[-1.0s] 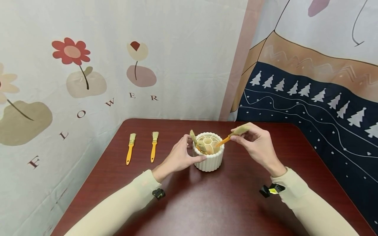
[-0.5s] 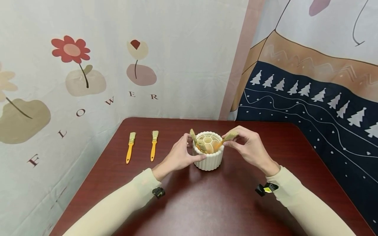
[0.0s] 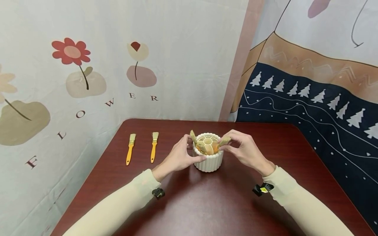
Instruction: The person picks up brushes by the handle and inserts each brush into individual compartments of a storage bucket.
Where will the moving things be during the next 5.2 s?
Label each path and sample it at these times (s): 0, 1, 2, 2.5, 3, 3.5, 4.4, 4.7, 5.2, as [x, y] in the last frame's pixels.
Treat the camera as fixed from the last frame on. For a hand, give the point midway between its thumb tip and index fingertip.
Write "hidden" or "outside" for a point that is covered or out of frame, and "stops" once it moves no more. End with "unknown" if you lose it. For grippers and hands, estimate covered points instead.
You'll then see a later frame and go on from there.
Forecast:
yellow-handled brush: [220, 144] [220, 149] [220, 152] [211, 149] stops
yellow-handled brush: hidden hidden hidden hidden hidden [180, 149] [180, 149] [180, 147] [179, 141]
left hand: [195, 150] [195, 150] [195, 150] [195, 150] [194, 150] [183, 148] [174, 151] [174, 148] [173, 143]
right hand: [214, 148] [212, 153] [212, 151] [209, 145] [208, 146] stops

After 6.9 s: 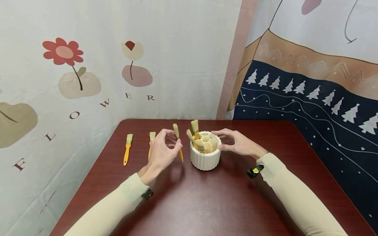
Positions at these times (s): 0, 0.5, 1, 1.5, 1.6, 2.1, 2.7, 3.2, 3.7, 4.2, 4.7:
yellow-handled brush: [178, 138] [181, 138] [183, 136] [186, 136] [186, 136] [193, 137] [197, 141] [198, 145] [198, 147] stops
left hand: [172, 138] [175, 138] [177, 137] [179, 134] [179, 133] [186, 136] [190, 142] [191, 145] [192, 147] stops
right hand: [209, 140] [211, 146] [211, 150] [209, 154] stops

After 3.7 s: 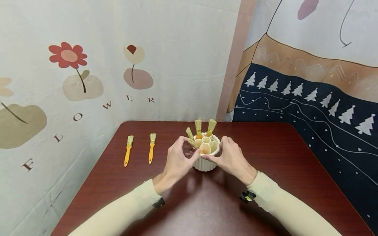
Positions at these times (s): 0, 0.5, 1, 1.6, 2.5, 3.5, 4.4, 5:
left hand: [192, 148] [192, 148] [192, 149] [185, 148] [160, 143] [148, 146] [146, 145] [151, 144]
right hand: [206, 154] [206, 153] [206, 154] [206, 154] [210, 143] [208, 143] [208, 147] [208, 148]

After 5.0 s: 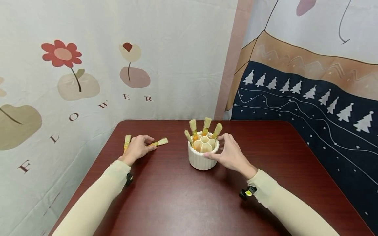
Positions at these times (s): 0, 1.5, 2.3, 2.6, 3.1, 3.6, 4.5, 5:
yellow-handled brush: [156, 144] [156, 143] [157, 134] [160, 132] [166, 132] [174, 135] [181, 131] [185, 131]
left hand: [149, 144] [151, 143] [151, 135] [155, 133] [162, 133] [169, 135] [175, 130] [179, 129]
right hand: [206, 148] [210, 140] [209, 139] [209, 142] [210, 145] [210, 145] stops

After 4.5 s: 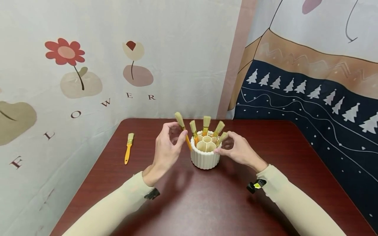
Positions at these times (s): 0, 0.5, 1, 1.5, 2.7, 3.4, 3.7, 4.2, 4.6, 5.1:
yellow-handled brush: [184, 130] [188, 130] [191, 133] [193, 135] [195, 141] stops
left hand: [178, 129] [182, 128] [185, 132] [187, 135] [191, 143] [190, 145] [190, 145] [190, 146] [186, 143] [160, 140]

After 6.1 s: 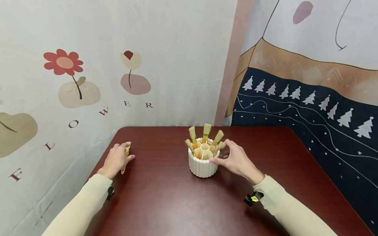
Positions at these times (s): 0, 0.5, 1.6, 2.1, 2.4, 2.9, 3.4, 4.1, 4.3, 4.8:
yellow-handled brush: [126, 154] [126, 154] [130, 151] [130, 148] [130, 147] [133, 146] [141, 144] [150, 142] [152, 141] [159, 140]
left hand: [125, 151] [122, 152] [125, 153] [126, 149] [126, 148] [129, 147] [136, 145] [146, 143] [148, 142] [154, 142]
right hand: [210, 156] [210, 156] [208, 158] [208, 158] [209, 157] [212, 152] [209, 149] stops

